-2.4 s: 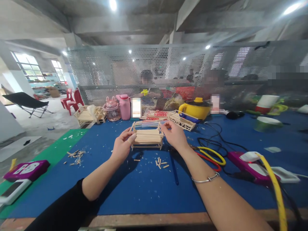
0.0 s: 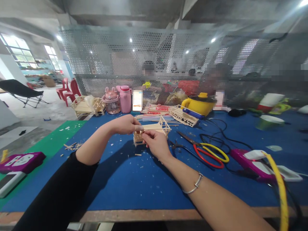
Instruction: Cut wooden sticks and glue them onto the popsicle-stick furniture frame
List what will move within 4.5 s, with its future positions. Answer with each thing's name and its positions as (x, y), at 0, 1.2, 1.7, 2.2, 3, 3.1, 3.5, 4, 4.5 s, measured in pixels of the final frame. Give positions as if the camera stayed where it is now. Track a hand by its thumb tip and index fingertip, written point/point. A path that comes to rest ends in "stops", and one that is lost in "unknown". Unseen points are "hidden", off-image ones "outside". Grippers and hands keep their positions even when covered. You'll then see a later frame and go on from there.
left hand: (144, 130)/(141, 134) (143, 131)/(140, 131) (142, 131)/(140, 132) (143, 131)/(141, 132) (141, 129)/(141, 132) (141, 130)/(141, 132) (141, 130)/(142, 132) (143, 131)/(141, 133) (141, 120)/(142, 123)

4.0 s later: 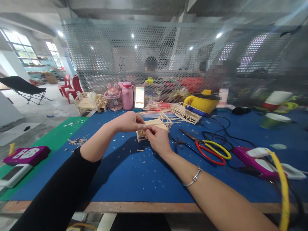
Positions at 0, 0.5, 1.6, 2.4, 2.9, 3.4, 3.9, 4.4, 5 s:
left hand: (146, 127)/(143, 129) (144, 116)/(144, 119) (137, 129)/(142, 122) (139, 131)/(139, 132) (140, 130)/(141, 131) (140, 131)/(138, 132) (137, 131)/(137, 132) (140, 130)/(140, 132) (142, 129)/(139, 132)
right hand: (146, 128)/(142, 130) (145, 129)/(142, 131) (143, 129)/(143, 130) (142, 129)/(142, 128) (143, 130)/(143, 130) (142, 129)/(140, 128) (158, 123)/(154, 123) (159, 123)/(155, 124) (143, 128)/(140, 128)

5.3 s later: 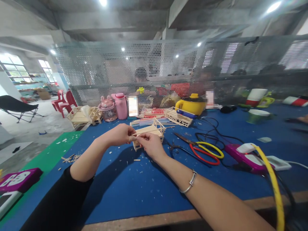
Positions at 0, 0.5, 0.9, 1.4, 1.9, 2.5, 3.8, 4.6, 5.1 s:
small wooden stick bench frame: (148, 133) (148, 134) (149, 133) (147, 133) (144, 134) (144, 136) (140, 133) (147, 130) (147, 129)
left hand: (137, 139)/(135, 140) (135, 128)/(139, 126) (137, 139)/(139, 134) (134, 138)/(135, 134) (133, 134)/(130, 125) (128, 126)/(132, 124) (125, 129)/(124, 138) (138, 139)/(130, 125) (139, 138)/(134, 128)
right hand: (137, 137)/(137, 139) (168, 121)/(168, 122) (169, 122)/(168, 124) (161, 125)/(162, 128) (157, 129)/(157, 131) (153, 131)/(153, 133) (146, 139)/(144, 140) (144, 134)/(142, 135) (145, 134)/(142, 136)

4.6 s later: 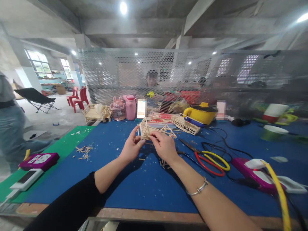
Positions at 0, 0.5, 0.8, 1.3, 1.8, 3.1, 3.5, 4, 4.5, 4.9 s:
left hand: (146, 140)/(139, 126) (147, 139)/(142, 130) (147, 139)/(139, 132) (147, 140)/(139, 128) (147, 140)/(138, 130) (137, 138)/(136, 134) (133, 145)/(135, 137) (130, 131)/(131, 127) (136, 135)/(137, 129) (137, 136)/(137, 128)

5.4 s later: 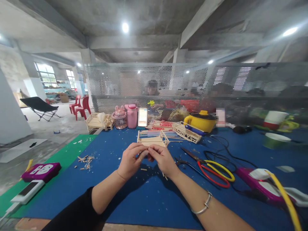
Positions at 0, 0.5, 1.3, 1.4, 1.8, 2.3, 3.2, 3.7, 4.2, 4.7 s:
small wooden stick bench frame: (153, 141) (153, 141) (149, 142) (148, 141) (148, 141) (150, 139) (145, 142) stops
blue hot glue gun: (195, 130) (195, 130) (195, 130) (195, 129) (196, 125) (180, 131) (171, 149) (170, 148) (169, 148) (171, 145)
left hand: (147, 151)/(149, 148) (126, 137)/(126, 140) (137, 142)/(138, 149) (137, 142)/(138, 147) (139, 145)/(136, 141) (143, 146)/(143, 152) (143, 150)/(143, 160) stops
right hand: (148, 148)/(147, 154) (175, 132)/(173, 136) (186, 128)/(192, 122) unknown

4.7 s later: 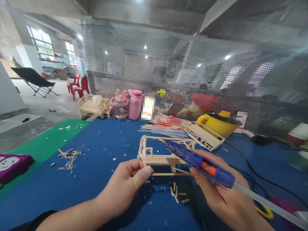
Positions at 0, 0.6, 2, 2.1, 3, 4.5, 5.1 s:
small wooden stick bench frame: (164, 158) (167, 155) (149, 158) (149, 157) (164, 161) (171, 173) (171, 173)
blue hot glue gun: (200, 164) (218, 132) (218, 136) stops
left hand: (152, 166)/(147, 179) (149, 158)/(149, 167) (131, 166)/(139, 165) (126, 151)/(125, 149) (152, 137)/(153, 136) (154, 152)/(157, 149) (155, 152)/(158, 150)
right hand: (192, 169)/(190, 153) (219, 134)/(219, 133) (156, 147)/(155, 152) (154, 137)/(153, 142) (167, 147)/(164, 151) (167, 156)/(172, 163) (167, 155)/(175, 164)

